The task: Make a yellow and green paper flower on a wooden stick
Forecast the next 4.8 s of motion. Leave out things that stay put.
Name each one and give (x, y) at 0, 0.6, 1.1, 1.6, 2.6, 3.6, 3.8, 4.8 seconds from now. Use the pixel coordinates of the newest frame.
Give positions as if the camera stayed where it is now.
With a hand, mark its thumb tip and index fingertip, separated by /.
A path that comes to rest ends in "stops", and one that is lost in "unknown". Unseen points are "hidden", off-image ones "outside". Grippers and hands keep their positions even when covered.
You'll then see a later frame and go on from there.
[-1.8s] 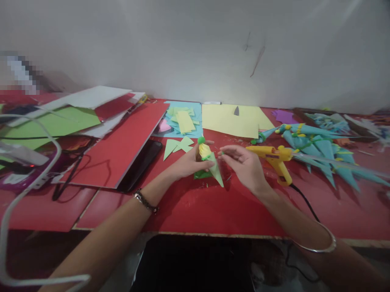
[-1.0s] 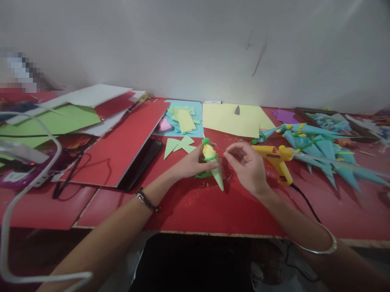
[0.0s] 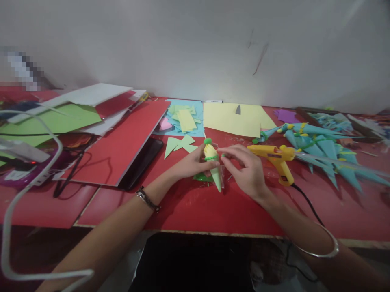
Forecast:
yellow and green paper flower cone: (212, 161) (213, 162) (213, 163) (213, 164) (207, 158) (214, 151) (209, 146) (206, 145)
left hand: (222, 163)/(219, 150) (222, 164)/(221, 150) (221, 165)/(221, 151) (222, 168)/(222, 154) (215, 162)/(221, 137) (220, 166)/(221, 158) (216, 156)/(216, 152) (213, 147)/(214, 154)
right hand: (224, 157)/(216, 152) (225, 156)/(221, 153) (220, 159)/(214, 156) (220, 158)/(217, 159) (212, 169)/(211, 177) (211, 170)/(214, 167) (223, 159)/(222, 160) (213, 173)/(217, 173)

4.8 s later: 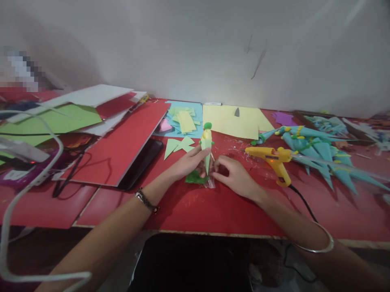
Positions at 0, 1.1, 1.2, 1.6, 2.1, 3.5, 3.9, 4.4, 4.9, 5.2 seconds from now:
left hand: (212, 148)/(213, 155) (212, 150)/(211, 159) (212, 150)/(212, 158) (213, 152)/(214, 157) (215, 153)/(216, 157) stops
right hand: (212, 174)/(216, 175) (224, 154)/(223, 157) (229, 150)/(226, 152) (220, 158)/(223, 159) (224, 156)/(217, 152) (223, 155)/(222, 154) (226, 152)/(227, 155) (225, 154)/(222, 153) (224, 156)/(224, 158) (224, 155)/(219, 156)

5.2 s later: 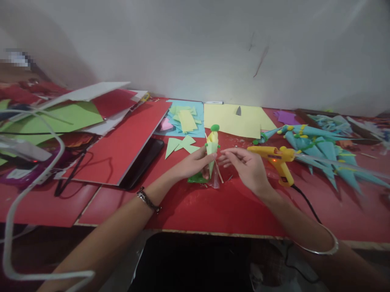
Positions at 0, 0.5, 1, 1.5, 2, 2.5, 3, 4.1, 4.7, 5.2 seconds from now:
yellow and green paper flower cone: (212, 148) (212, 149) (212, 149) (214, 151) (215, 153) (218, 155) (219, 156) (217, 152) (209, 146) (207, 144)
left hand: (218, 154)/(218, 157) (218, 155)/(218, 157) (218, 155)/(219, 156) (222, 162)/(221, 159) (225, 163)/(221, 157) (227, 166)/(221, 158) (227, 168)/(222, 158) (225, 165)/(219, 158) (218, 154)/(214, 153) (216, 151)/(211, 152)
right hand: (226, 154)/(221, 155) (227, 153)/(223, 157) (225, 155)/(221, 154) (230, 153)/(224, 150) (232, 151)/(225, 148) (228, 152)/(222, 151) (227, 153)/(221, 150) (230, 156)/(228, 155) (215, 177)/(217, 169) (213, 172)/(213, 174)

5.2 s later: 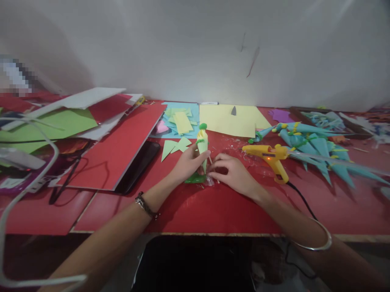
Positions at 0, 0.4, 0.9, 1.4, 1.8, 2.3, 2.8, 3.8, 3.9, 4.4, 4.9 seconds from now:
yellow and green paper flower cone: (202, 145) (202, 145) (204, 146) (204, 146) (204, 146) (205, 146) (206, 147) (208, 149) stops
left hand: (211, 152)/(206, 153) (212, 152)/(207, 154) (213, 153)/(208, 155) (212, 153)/(209, 154) (212, 153)/(209, 155) (213, 153)/(211, 154) (213, 155)/(212, 155) (216, 161)/(216, 158) stops
right hand: (209, 173)/(209, 175) (208, 178)/(207, 178) (209, 178)/(207, 181) (218, 156)/(216, 158) (215, 159)/(215, 159) (219, 154)/(214, 156) (222, 151)/(218, 155) (224, 152)/(222, 153) (223, 153)/(224, 156) (226, 151)/(221, 147) (228, 149)/(221, 144)

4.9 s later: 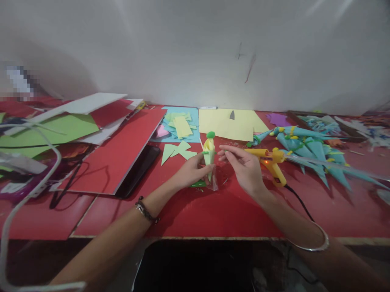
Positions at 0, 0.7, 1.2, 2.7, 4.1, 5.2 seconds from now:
yellow and green paper flower cone: (209, 154) (211, 156) (213, 158) (208, 154) (198, 146) (201, 149)
left hand: (217, 165)/(215, 162) (219, 167)/(216, 163) (221, 170)/(218, 165) (215, 164)/(213, 162) (207, 153)/(202, 156) (208, 156)/(205, 157)
right hand: (226, 153)/(219, 148) (225, 155)/(220, 153) (220, 158)/(215, 156) (223, 161)/(220, 157) (207, 182)/(205, 183) (213, 164)/(214, 166)

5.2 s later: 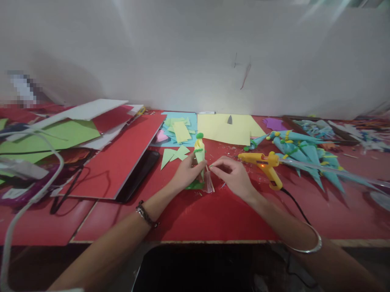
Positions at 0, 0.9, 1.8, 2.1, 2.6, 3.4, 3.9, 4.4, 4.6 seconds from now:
left hand: (207, 161)/(203, 161) (208, 161)/(206, 162) (209, 163)/(206, 164) (208, 163)/(207, 163) (210, 163)/(207, 164) (210, 163)/(206, 164) (208, 163)/(204, 164) (213, 164)/(208, 167) (214, 164)/(209, 171)
right hand: (211, 168)/(212, 171) (214, 164)/(211, 163) (214, 165)/(211, 165) (215, 163)/(209, 163) (215, 163)/(210, 164) (216, 160)/(210, 166) (214, 164)/(208, 164) (213, 166)/(205, 164) (213, 167)/(204, 165)

